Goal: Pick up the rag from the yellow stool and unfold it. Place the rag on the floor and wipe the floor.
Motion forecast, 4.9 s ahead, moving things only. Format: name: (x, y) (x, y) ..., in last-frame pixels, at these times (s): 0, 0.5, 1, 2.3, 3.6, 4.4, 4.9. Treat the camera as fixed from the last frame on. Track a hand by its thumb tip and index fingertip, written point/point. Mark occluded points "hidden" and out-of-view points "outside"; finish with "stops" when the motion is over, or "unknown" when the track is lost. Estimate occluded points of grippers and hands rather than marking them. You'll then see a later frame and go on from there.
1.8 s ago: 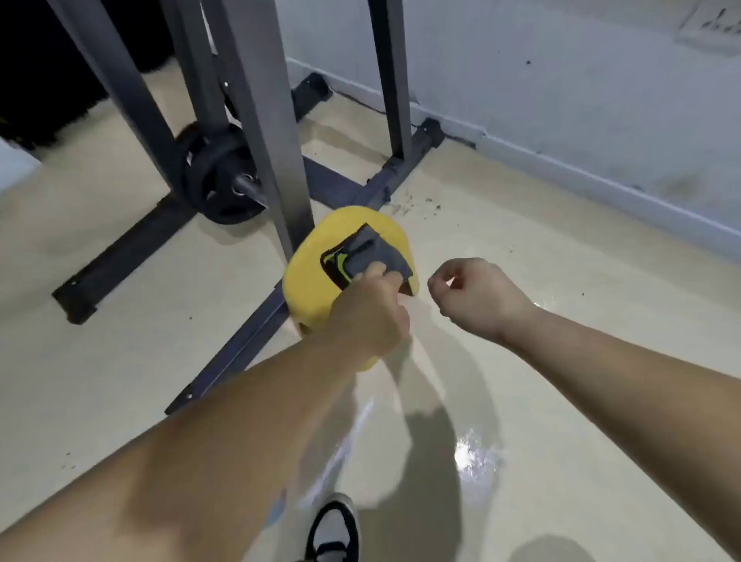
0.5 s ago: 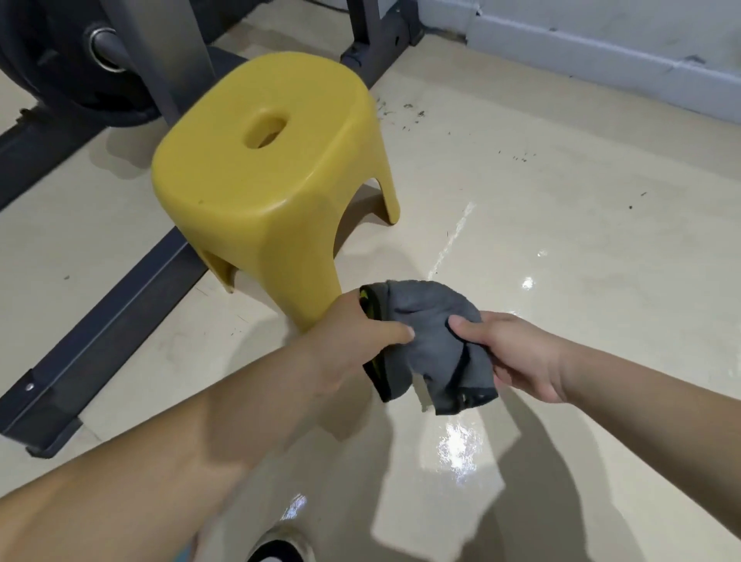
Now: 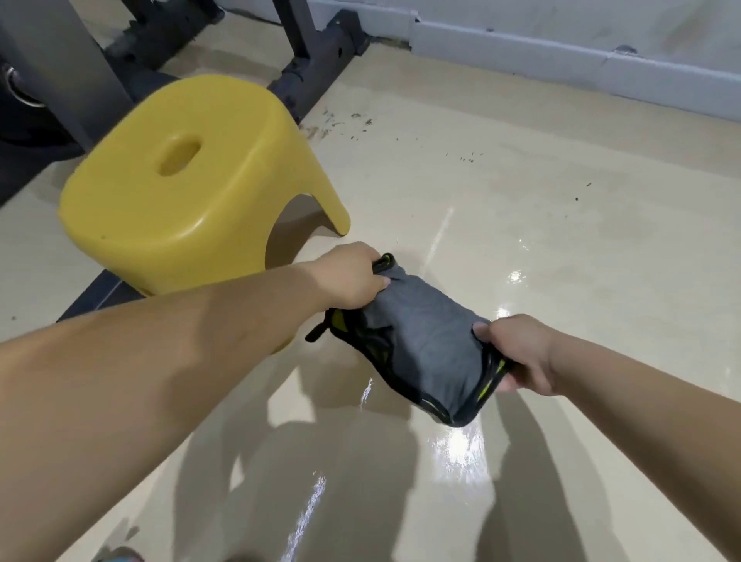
gray rag with black and green trim: (417, 345) (488, 289) (506, 289) (448, 171) (399, 127) (386, 150) (436, 118)
left hand: (387, 276)/(370, 284) (437, 308)/(431, 259) (496, 290)/(476, 277) (476, 172)/(467, 144) (417, 127)/(421, 105) (410, 144)/(393, 126) (458, 114)/(452, 94)
right hand: (476, 338)/(470, 349) (543, 334)/(544, 336) (585, 262)/(576, 283) (503, 207)/(527, 191) (435, 159)/(454, 123) (433, 155)/(452, 119) (508, 194)/(526, 149)

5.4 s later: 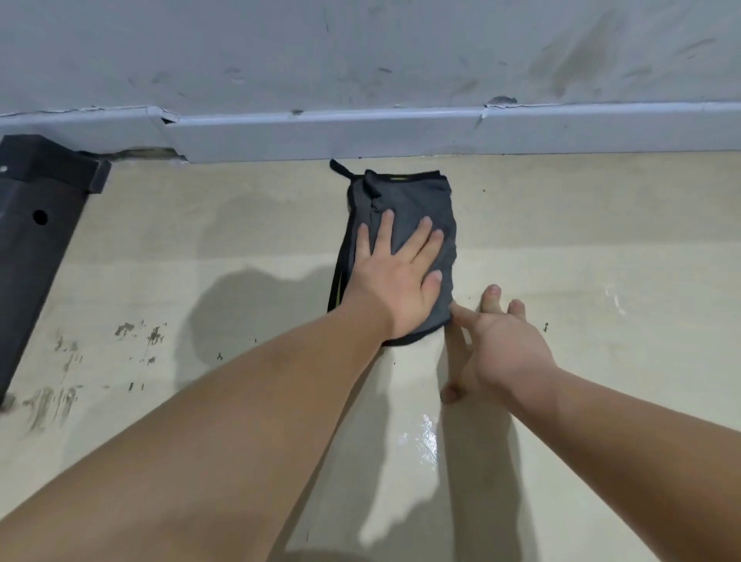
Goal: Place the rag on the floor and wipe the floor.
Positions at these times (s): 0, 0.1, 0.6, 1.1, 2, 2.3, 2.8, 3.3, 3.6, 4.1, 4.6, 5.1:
gray rag with black and green trim: (396, 255) (391, 287) (379, 348) (406, 223) (428, 395) (467, 357) outside outside outside outside outside outside
left hand: (434, 273)/(433, 232) (429, 309)/(429, 267) (412, 367)/(418, 309) (447, 223)/(426, 192) (480, 420)/(468, 351) (522, 375)/(495, 319) outside outside outside outside outside outside
right hand: (444, 393)/(441, 290) (440, 398)/(440, 294) (487, 424)/(487, 318) (490, 410)/(493, 297) (593, 527)/(597, 435) outside/(661, 468) outside/(679, 538) outside outside outside outside outside

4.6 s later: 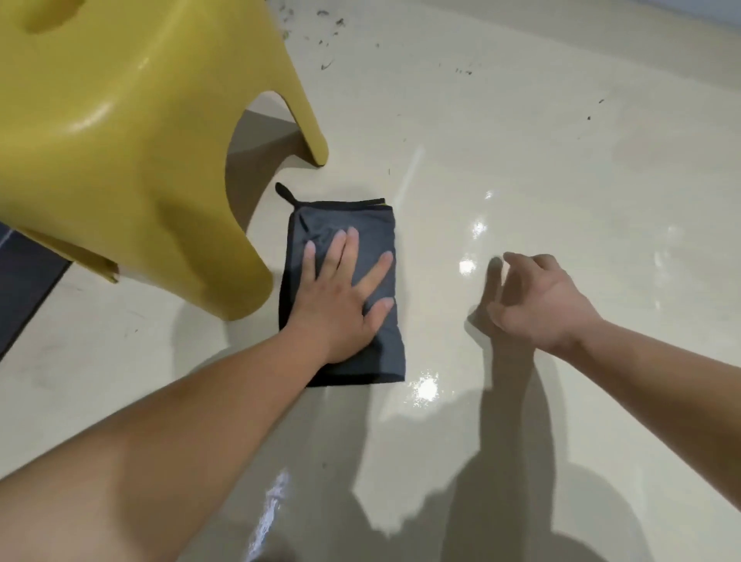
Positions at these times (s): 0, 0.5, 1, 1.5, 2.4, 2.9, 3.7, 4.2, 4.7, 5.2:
gray rag with black and green trim: (343, 293) (522, 386) (483, 404) (497, 527) (305, 501) (208, 476) (118, 419) (251, 500) (360, 451) outside
left hand: (386, 295)/(383, 247) (569, 420)/(577, 366) (524, 423)/(518, 364) (535, 552)/(521, 459) (361, 510)/(345, 444) (252, 456)/(226, 399) (133, 379)/(83, 359) (303, 489)/(274, 431) (414, 460)/(409, 402) outside
right hand: (490, 302)/(503, 254) (622, 405)/(625, 365) (637, 410)/(619, 396) (627, 457)/(608, 411) (385, 496)/(390, 441) (301, 471)/(297, 427) (248, 450)/(250, 407) (322, 453)/(317, 421) (552, 516)/(544, 489) outside

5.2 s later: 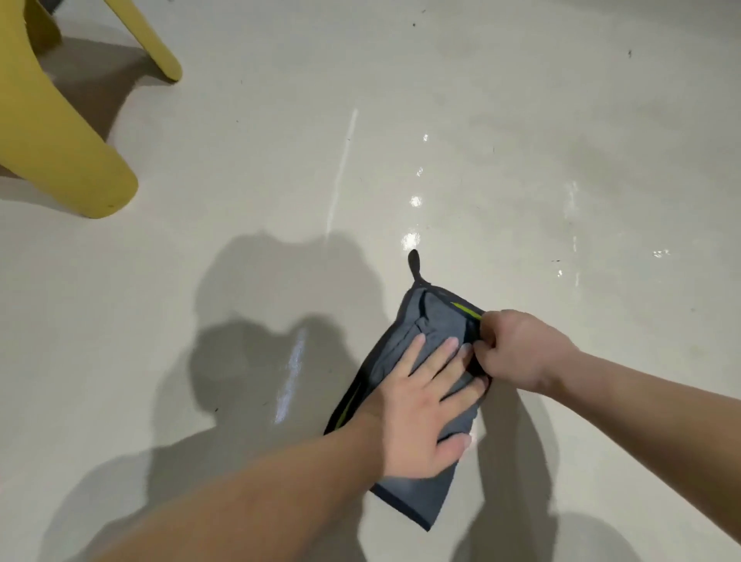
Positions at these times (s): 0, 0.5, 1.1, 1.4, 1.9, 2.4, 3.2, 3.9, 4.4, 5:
gray rag with black and green trim: (411, 400) (394, 306) (495, 242) (537, 224) (476, 192) (546, 179) (490, 99) (486, 51) (502, 40) outside
left hand: (460, 432)/(474, 380) (428, 296)/(444, 261) (532, 255)/(513, 219) (558, 229)/(524, 203) (503, 195)/(494, 163) (567, 194)/(577, 176) (520, 104)/(513, 74) (515, 60)/(518, 39) (534, 48)/(536, 25) outside
right hand: (479, 347)/(489, 352) (523, 266)/(520, 228) (570, 270)/(559, 206) (582, 263)/(568, 190) (582, 227)/(566, 192) (640, 197)/(631, 182) (578, 120)/(586, 85) (545, 87)/(562, 47) (548, 85)/(564, 40) (549, 87)/(563, 38)

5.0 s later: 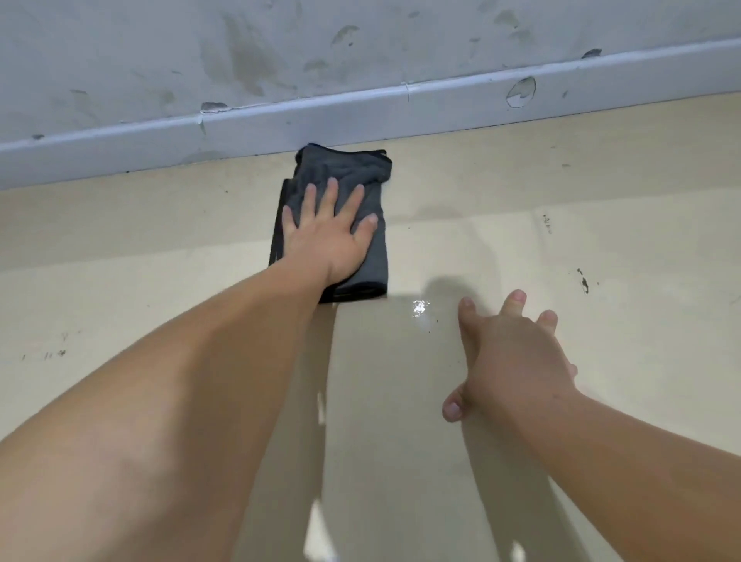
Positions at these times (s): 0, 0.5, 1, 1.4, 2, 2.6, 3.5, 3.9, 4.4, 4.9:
gray rag with black and green trim: (332, 225) (431, 248) (346, 325) (432, 416) outside outside (440, 474) (427, 358) (426, 201) (512, 272)
left hand: (371, 215)/(357, 187) (469, 269)/(478, 236) (386, 333)/(388, 288) (503, 445)/(490, 377) outside outside (504, 493)/(484, 411) (486, 366)/(468, 306) (469, 193)/(450, 164) (558, 297)/(561, 257)
right hand: (456, 416)/(459, 294) (457, 415)/(467, 294) (452, 417)/(466, 312) (526, 438)/(535, 338) outside outside (616, 510)/(632, 454) (578, 415)/(571, 259) (585, 398)/(580, 247) (576, 397)/(574, 254)

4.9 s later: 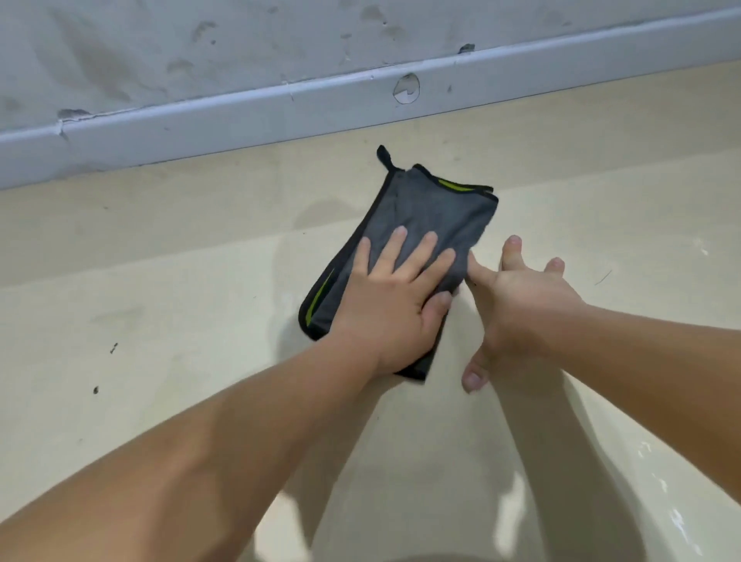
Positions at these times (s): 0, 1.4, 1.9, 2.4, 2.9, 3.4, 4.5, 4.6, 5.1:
gray rag with black and green trim: (399, 269) (436, 465) outside outside outside outside outside outside (682, 375)
left hand: (442, 290)/(446, 250) (505, 504)/(485, 430) outside outside outside outside/(710, 558) outside outside outside/(710, 336)
right hand: (457, 388)/(456, 246) outside/(610, 517) outside outside outside outside outside outside outside

